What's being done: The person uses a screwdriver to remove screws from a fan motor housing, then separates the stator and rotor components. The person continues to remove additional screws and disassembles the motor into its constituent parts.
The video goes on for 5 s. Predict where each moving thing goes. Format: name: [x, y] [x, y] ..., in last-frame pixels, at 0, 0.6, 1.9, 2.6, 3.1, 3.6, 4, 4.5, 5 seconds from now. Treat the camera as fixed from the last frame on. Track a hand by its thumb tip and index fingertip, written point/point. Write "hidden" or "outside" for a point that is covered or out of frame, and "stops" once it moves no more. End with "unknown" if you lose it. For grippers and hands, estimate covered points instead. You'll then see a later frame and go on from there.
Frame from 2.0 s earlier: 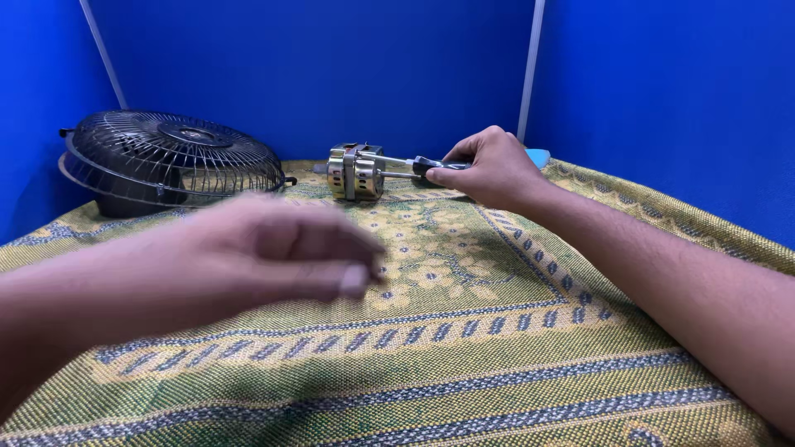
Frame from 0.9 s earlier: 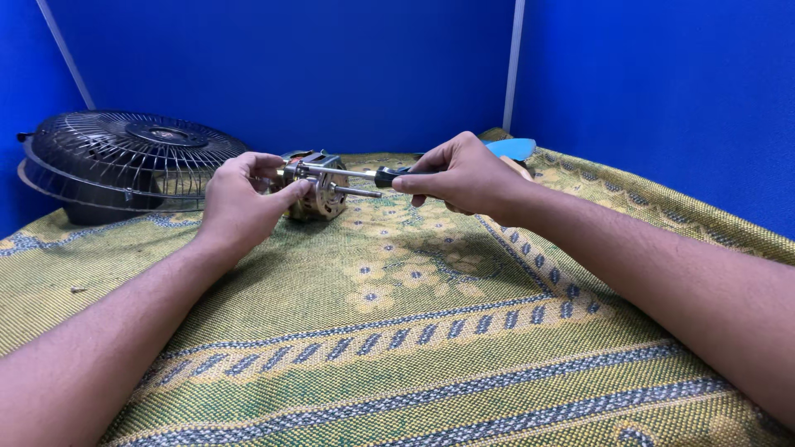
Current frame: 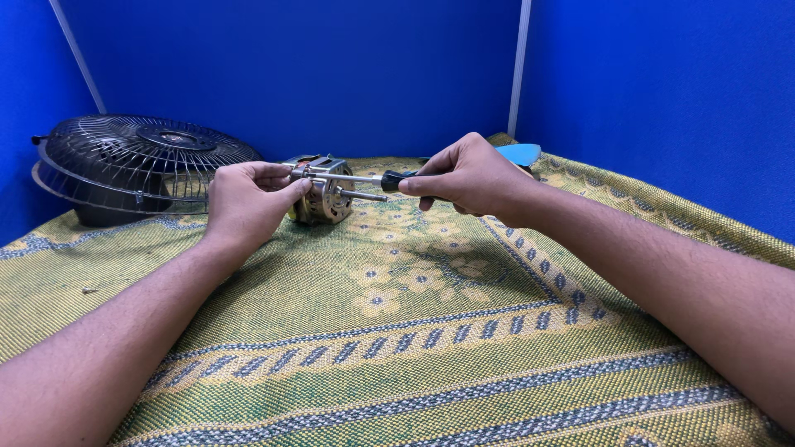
metal fan motor: [319, 190] [320, 188] [316, 190] [316, 191] [308, 197] stops
left hand: [303, 186]/[289, 179] [301, 189]/[289, 177] [332, 213]/[279, 178] [337, 215]/[280, 179] [290, 190]/[289, 179] [274, 181]/[276, 177] [277, 171]/[273, 182] [278, 176]/[277, 181] [277, 169]/[275, 183]
right hand: [405, 188]/[411, 194] [400, 192]/[410, 214] [396, 184]/[407, 220] [413, 177]/[428, 204] [424, 182]/[428, 196] [417, 200]/[418, 190] [411, 194]/[413, 192] [418, 205]/[420, 190] [419, 189]/[428, 196]

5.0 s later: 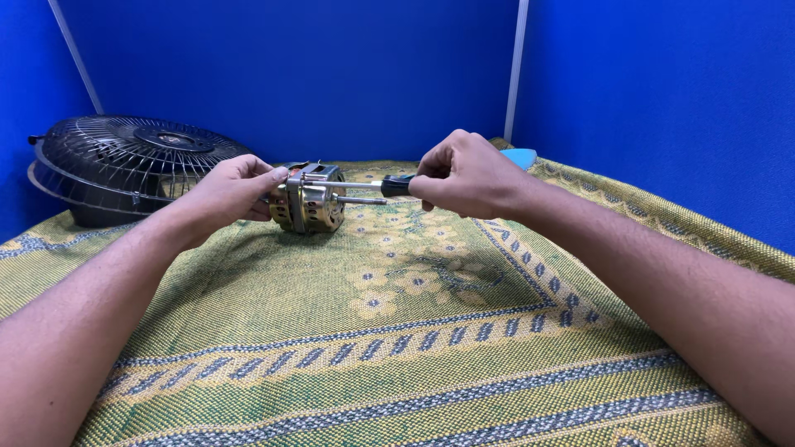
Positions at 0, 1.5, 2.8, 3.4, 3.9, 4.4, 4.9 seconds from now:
black-handled screwdriver: [389, 186] [387, 184] [386, 181] [388, 185] [391, 185] [407, 159] [421, 144]
left hand: [281, 171]/[278, 185] [279, 172]/[276, 184] [276, 170]/[277, 184] [278, 171]/[277, 187] [294, 183]/[277, 190] [295, 184]/[283, 183] [305, 186]/[303, 182]
right hand: [422, 193]/[430, 200] [423, 186]/[431, 198] [427, 189]/[432, 193] [426, 208]/[422, 182] [429, 205]/[428, 185] [436, 189]/[446, 194] [446, 175]/[455, 183]

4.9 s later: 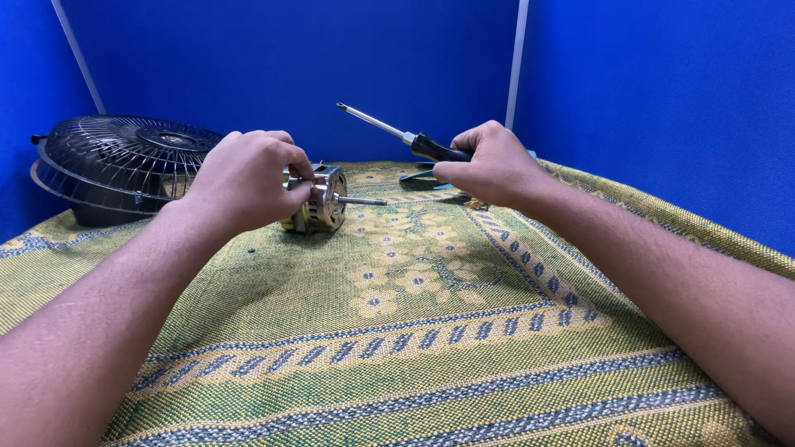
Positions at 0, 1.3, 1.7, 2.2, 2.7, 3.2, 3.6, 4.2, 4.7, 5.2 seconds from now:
black-handled screwdriver: [420, 144] [403, 169] [393, 242] [395, 250] stops
motor housing screw: hidden hidden hidden hidden hidden [356, 234] [370, 196] [375, 172] [378, 172] [381, 168]
left hand: [304, 186]/[302, 182] [280, 257]/[279, 253] [290, 266]/[286, 263] [316, 233]/[309, 240] [357, 225]/[353, 235] [362, 223]/[360, 229] [362, 175]/[371, 187] [363, 170]/[370, 177] [368, 167]/[372, 175] [369, 165]/[373, 171]
right hand: [445, 175]/[454, 183] [427, 200]/[431, 203] [433, 252]/[439, 248] [359, 226]/[354, 210] [369, 226]/[364, 223] [380, 228]/[370, 218] [381, 199]/[376, 193] [393, 174]/[386, 170] [389, 181]/[384, 168] [394, 174]/[389, 163]

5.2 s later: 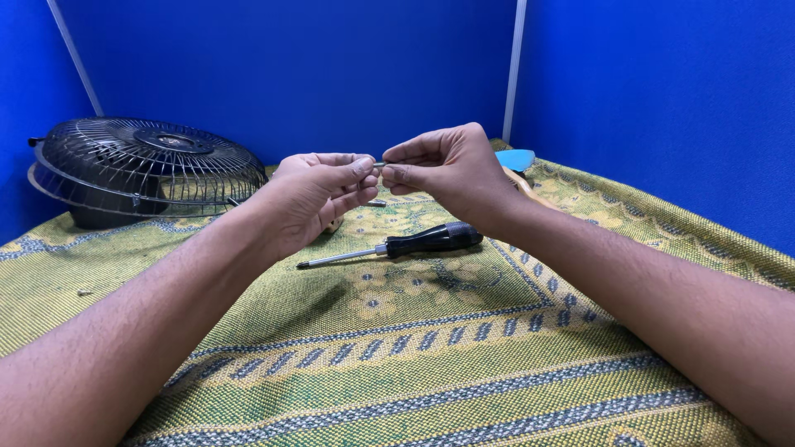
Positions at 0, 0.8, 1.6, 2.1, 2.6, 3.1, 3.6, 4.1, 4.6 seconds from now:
right hand: [391, 170]/[386, 159] [393, 175]/[390, 174] [398, 167]/[387, 163] [398, 168]/[387, 164] [399, 167]/[390, 166] [394, 170]/[386, 166] [399, 175]/[390, 180] [390, 178]/[382, 170] [398, 148]/[396, 182]

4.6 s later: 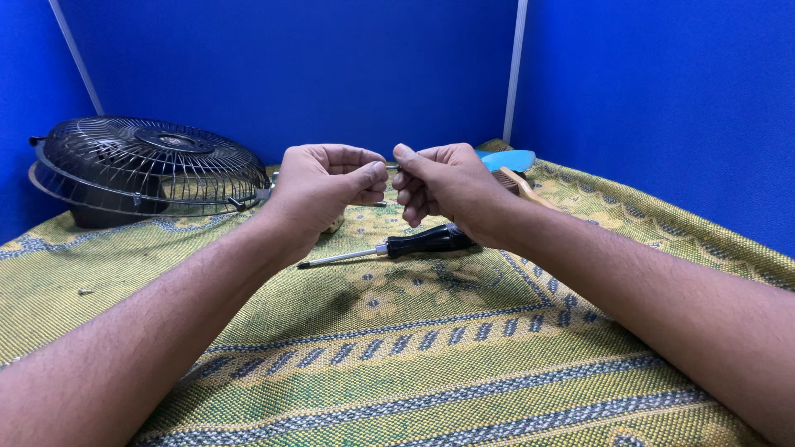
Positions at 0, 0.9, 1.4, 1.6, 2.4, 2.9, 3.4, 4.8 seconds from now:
black-handled screwdriver: [393, 247] [393, 247] [393, 247] [393, 247] [393, 247] [393, 247] [393, 247] [412, 178]
metal fan motor: [333, 225] [333, 225] [333, 225] [333, 225] [333, 225] [333, 225] [333, 225] [310, 201]
motor housing screw: [391, 165] [385, 168] [382, 170] [387, 175] [388, 175] [405, 182] hidden [445, 218]
left hand: [380, 166]/[383, 166] [374, 171]/[377, 173] [368, 165]/[377, 188] [380, 176]/[387, 181] [382, 174]/[382, 182] [364, 168]/[365, 175] [350, 152]/[342, 146] [303, 225]/[287, 174]
right hand: [398, 149]/[396, 183] [391, 177]/[392, 185] [396, 165]/[395, 180] [396, 167]/[395, 179] [399, 166]/[396, 177] [412, 176]/[410, 178] [449, 203]/[436, 180] [431, 186]/[442, 191]

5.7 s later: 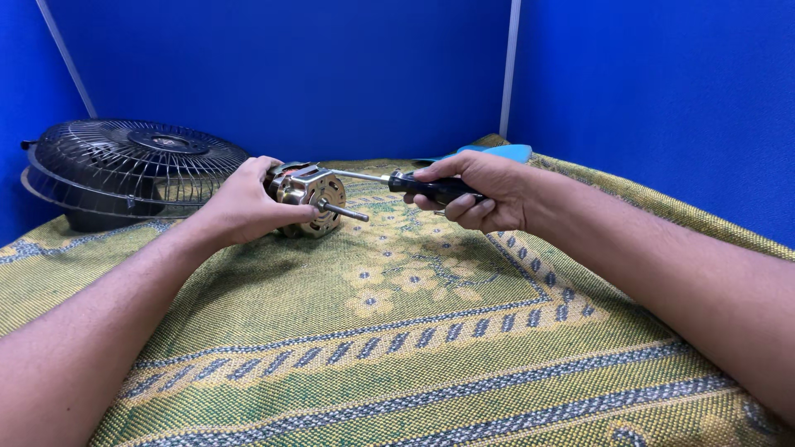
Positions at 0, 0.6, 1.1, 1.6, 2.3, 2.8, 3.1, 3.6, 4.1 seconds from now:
black-handled screwdriver: [399, 183] [393, 179] [392, 180] [399, 174] [376, 188] [390, 180] [388, 181] stops
left hand: [311, 219]/[283, 170] [315, 217]/[282, 166] [317, 200]/[264, 180] [334, 181]/[298, 182] [319, 206]/[257, 179] [279, 200]/[272, 189] [277, 194]/[271, 190] [268, 187]/[271, 181] [271, 186]/[270, 187]
right hand: [422, 173]/[418, 194] [415, 178]/[428, 200] [413, 187]/[417, 198] [416, 182]/[427, 195] [403, 195]/[420, 203] [419, 187]/[430, 192] [415, 194]/[399, 172] [404, 192]/[410, 183] [422, 185]/[434, 185]

